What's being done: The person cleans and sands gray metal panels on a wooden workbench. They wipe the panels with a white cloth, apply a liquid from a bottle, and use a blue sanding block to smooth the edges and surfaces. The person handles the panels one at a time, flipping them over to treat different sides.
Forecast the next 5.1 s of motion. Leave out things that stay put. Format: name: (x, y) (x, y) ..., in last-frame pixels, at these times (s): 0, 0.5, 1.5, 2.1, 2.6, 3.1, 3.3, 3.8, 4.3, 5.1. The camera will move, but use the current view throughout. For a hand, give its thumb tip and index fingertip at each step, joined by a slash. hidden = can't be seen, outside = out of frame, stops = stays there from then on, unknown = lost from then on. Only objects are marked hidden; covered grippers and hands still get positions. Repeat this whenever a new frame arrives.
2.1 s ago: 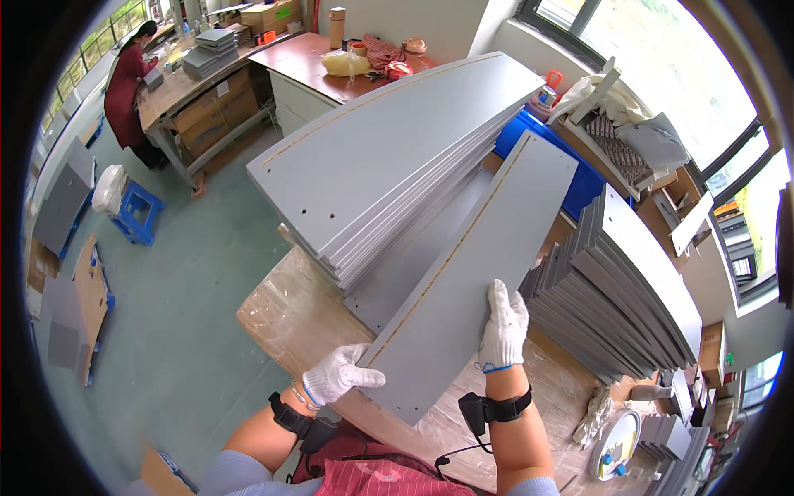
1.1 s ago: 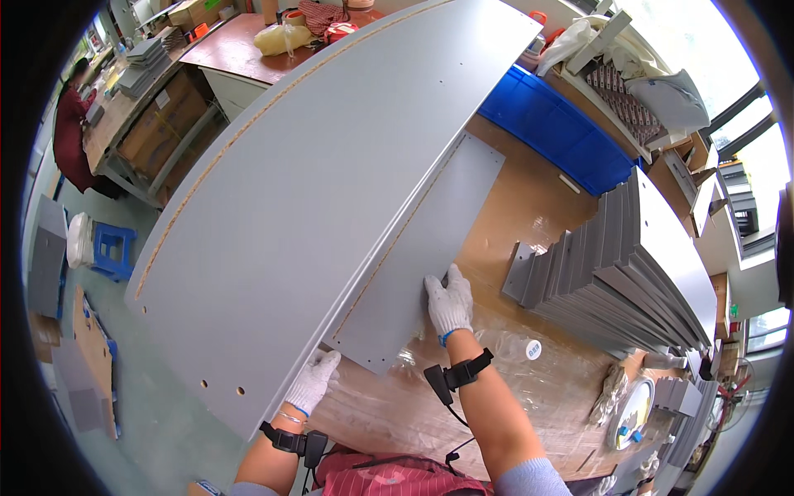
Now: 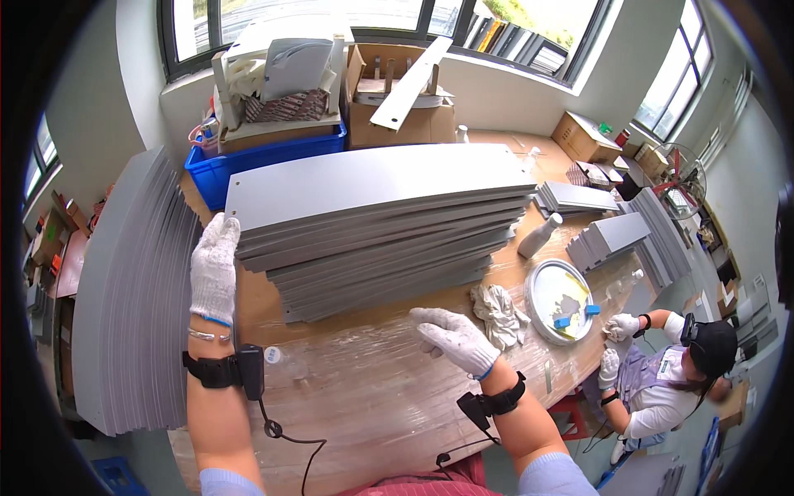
gray grooved panel: (378, 180) (419, 189) (437, 379) (402, 419) (411, 402) (386, 416) (390, 415) (396, 411) (387, 415) (388, 413)
white cloth: (499, 315) (499, 315) (499, 315) (497, 328) (383, 413) (472, 355) (331, 412) (339, 413) (464, 349) (353, 387)
left hand: (228, 227)/(222, 218) (247, 268)/(256, 266) (296, 460)/(282, 436) (292, 472)/(282, 458) (290, 442)/(289, 432) (268, 434)/(303, 427) (266, 433)/(305, 423) (311, 445)/(315, 430) (311, 450)/(310, 432) (309, 447)/(308, 432)
right hand: (420, 330)/(413, 317) (481, 220)/(461, 224) (468, 404)/(462, 412) (496, 323)/(498, 310) (395, 429)/(384, 406) (457, 368)/(462, 345) (337, 428)/(327, 410) (340, 433)/(336, 422) (440, 362)/(443, 347) (352, 405)/(357, 389)

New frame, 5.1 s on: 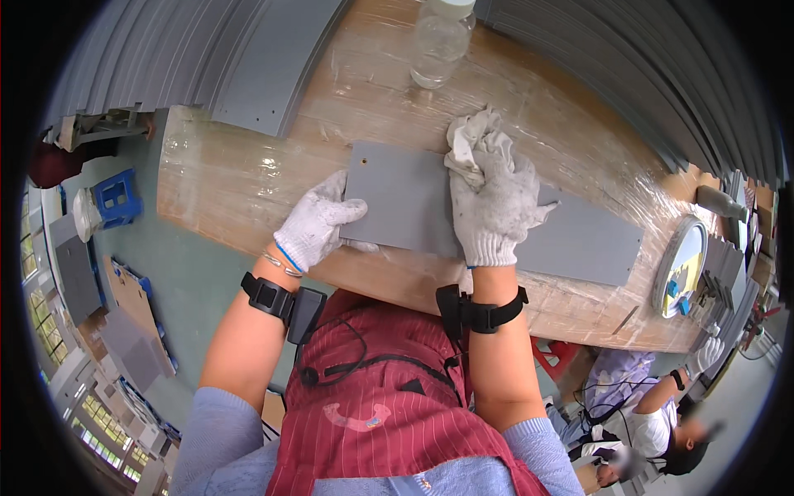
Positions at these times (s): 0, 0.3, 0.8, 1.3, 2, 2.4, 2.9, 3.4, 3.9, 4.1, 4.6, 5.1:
gray grooved panel: (502, 217) (507, 213) (510, 208) (505, 206) (500, 212) (498, 219) (495, 217) (499, 205) (510, 210) (518, 211) (519, 189) (504, 220)
white cloth: (481, 149) (464, 144) (461, 140) (466, 200) (478, 270) (581, 209) (553, 217) (541, 167) (557, 200) (634, 280) (622, 309) (464, 178)
left hand: (366, 202)/(373, 175) (369, 203)/(379, 176) (373, 201)/(385, 173) (373, 208)/(385, 177) (359, 174)/(383, 172) (349, 185)/(358, 169) (353, 184)/(359, 168) (348, 187)/(379, 170) (342, 170)/(383, 174) (381, 204)/(392, 178) (370, 208)/(374, 133) (366, 196)/(374, 180)
right hand: (469, 172)/(492, 155) (454, 164)/(473, 140) (460, 167)/(478, 135) (464, 230)/(465, 211) (449, 284)/(462, 273) (563, 224)/(580, 203) (570, 241)/(582, 220) (520, 185)/(536, 171) (538, 227)/(551, 204) (622, 263)/(632, 252) (647, 294)/(652, 287) (477, 204)/(490, 178)

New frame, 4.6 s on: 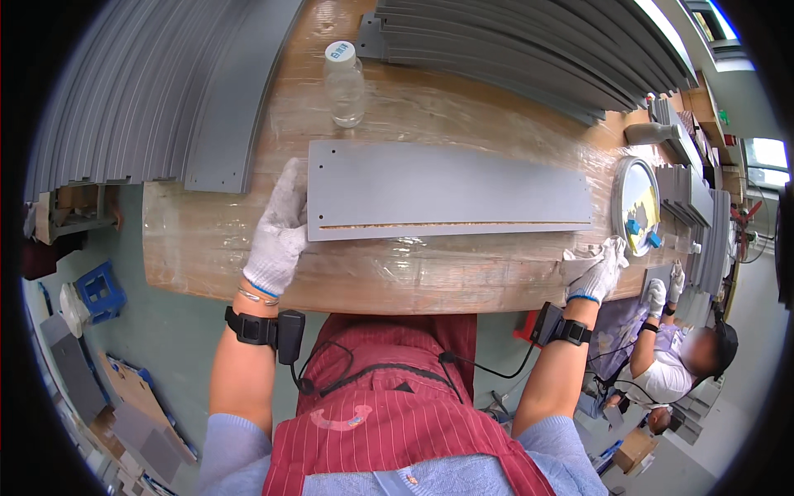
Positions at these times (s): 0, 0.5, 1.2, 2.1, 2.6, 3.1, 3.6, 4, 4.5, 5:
gray grooved panel: (453, 188) (453, 221) (451, 222) (460, 214) stops
white cloth: (588, 263) (400, 190) (465, 200) (600, 231) stops
clear plastic bottle with white cap: (345, 84) (345, 84) (345, 84) (345, 84) (375, 83) (489, 210) (474, 139) (367, 102) stops
thin metal scraper blade: (598, 272) (598, 272) (598, 272) (598, 272) (598, 272) (598, 272) (599, 272) (581, 261) (546, 239) (531, 231)
left hand: (324, 226)/(315, 170) (323, 226)/(327, 214) (322, 226)/(320, 213) (320, 201)/(289, 176) (370, 96)/(346, 62) (444, 218)/(456, 196) (441, 166)/(428, 114) (355, 115)/(325, 87) (303, 217)/(283, 204) (306, 210)/(293, 198)
right hand: (605, 240)/(609, 233) (414, 208)/(419, 184) (477, 220)/(483, 198) (593, 234)/(607, 221) (594, 229)/(608, 219) (629, 273)/(631, 269) (592, 284)/(595, 285) (583, 302)/(587, 302) (538, 253)/(537, 243) (517, 247)/(528, 234)

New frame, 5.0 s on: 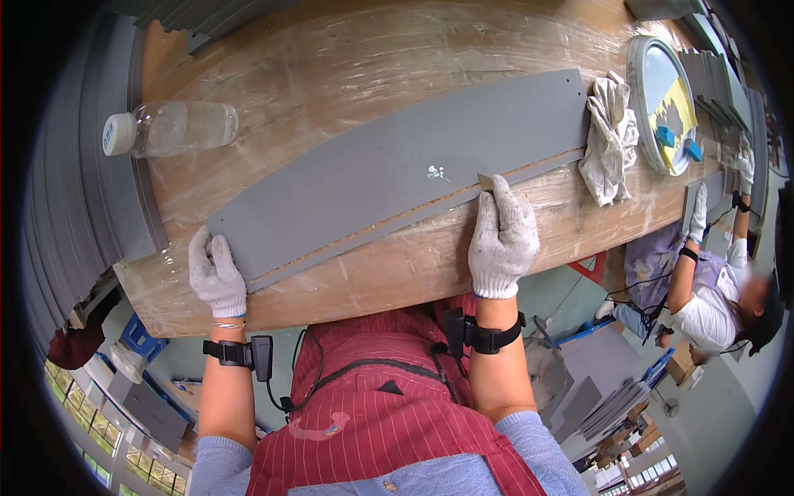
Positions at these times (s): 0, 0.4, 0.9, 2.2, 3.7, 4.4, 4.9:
gray grooved panel: (403, 171) (403, 172) (406, 170) (395, 169) (386, 173) (387, 197) (343, 235)
white cloth: (609, 139) (609, 139) (609, 139) (287, 264) (294, 212) (571, 122) (537, 115)
thin metal scraper blade: (485, 182) (484, 178) (460, 179) (639, 201) stops
left hand: (218, 238)/(207, 228) (218, 237)/(208, 227) (217, 234)/(207, 224) (221, 237)/(214, 225) (237, 296)/(234, 279) (235, 294)/(239, 270) (231, 354)/(207, 315)
right hand: (483, 199)/(495, 178) (477, 193)/(489, 173) (464, 194)/(473, 173) (271, 295)/(261, 284) (315, 213)/(295, 179) (581, 99)/(589, 92) (534, 75)/(541, 72)

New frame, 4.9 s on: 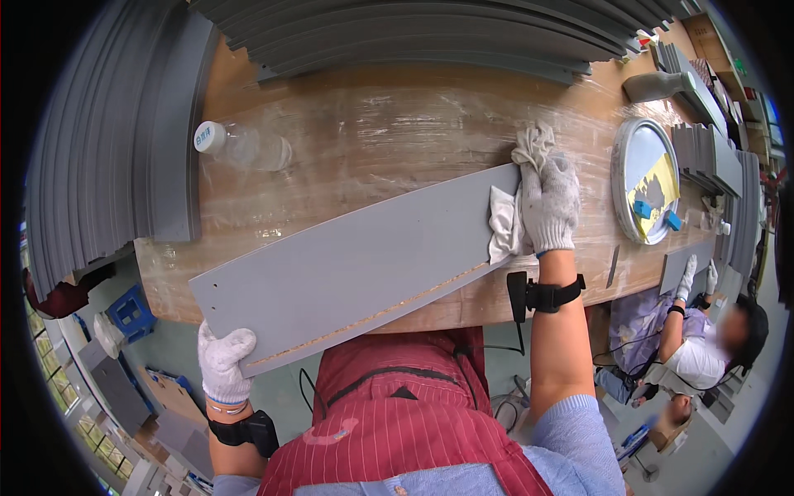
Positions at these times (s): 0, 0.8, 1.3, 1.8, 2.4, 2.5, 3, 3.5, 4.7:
gray grooved panel: (366, 260) (411, 253) (409, 274) (402, 281) (455, 243) (460, 241) (478, 224) (471, 218) (435, 228)
white cloth: (521, 192) (402, 230) (506, 192) (501, 197) (574, 169) (591, 149) (595, 96) stops
blue sanding block: (643, 208) (643, 208) (643, 208) (643, 208) (643, 208) (643, 208) (643, 208) (659, 216) (667, 190)
left hand: (248, 338)/(232, 303) (235, 359)/(209, 317) (237, 393)/(193, 344) (237, 394)/(193, 344) (217, 363)/(192, 315) (213, 358)/(192, 310) (187, 330)/(184, 283) (171, 315)/(173, 270) (189, 302)/(194, 253)
right hand: (522, 161)/(529, 158) (415, 242)/(410, 212) (494, 174)/(499, 158) (497, 172)/(501, 157) (572, 159)/(577, 150) (596, 127)/(602, 116) (661, 209)/(664, 206) (658, 214)/(668, 212) (673, 195)/(675, 190)

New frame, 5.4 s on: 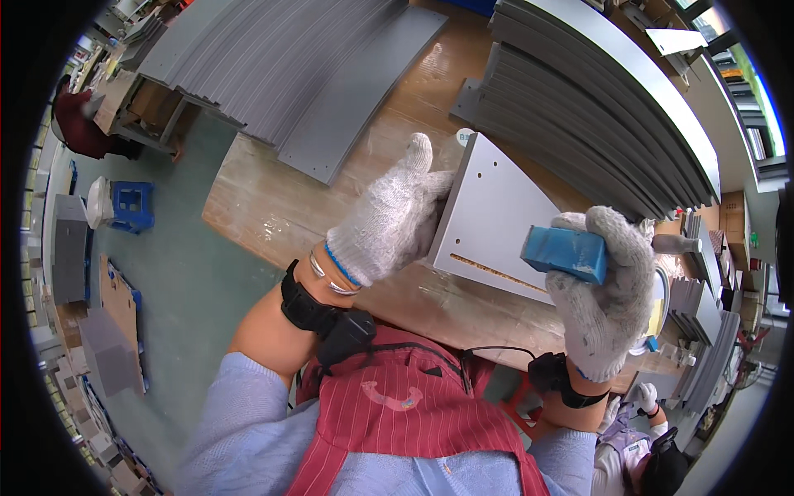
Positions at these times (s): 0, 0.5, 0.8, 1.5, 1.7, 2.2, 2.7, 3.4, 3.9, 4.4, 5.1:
gray grooved panel: (509, 226) (498, 208) (494, 202) (495, 222) (501, 237) (501, 252) (471, 249) (485, 255) (484, 260) (478, 259) (470, 262)
blue sanding block: (564, 252) (454, 260) (445, 258) (546, 117) (526, 145) (489, 151) (489, 191) (534, 229) (532, 232) (606, 270) (621, 282)
left hand: (418, 134)/(481, 181) (424, 133)/(489, 183) (420, 133)/(486, 177) (462, 217)/(465, 187) (455, 241)/(470, 201) (451, 258)/(471, 222) (438, 252)/(452, 218) (408, 245)/(415, 210) (375, 231)/(378, 193) (354, 215)/(351, 175) (347, 208)/(339, 167)
right hand: (543, 279)/(593, 215) (458, 293)/(455, 233) (451, 292)/(442, 231) (539, 131)/(560, 85) (520, 173)/(532, 107) (491, 189)/(478, 121) (478, 206)/(518, 160) (516, 233)/(549, 212) (525, 236)/(556, 219) (593, 268)/(610, 262) (610, 280)/(625, 276)

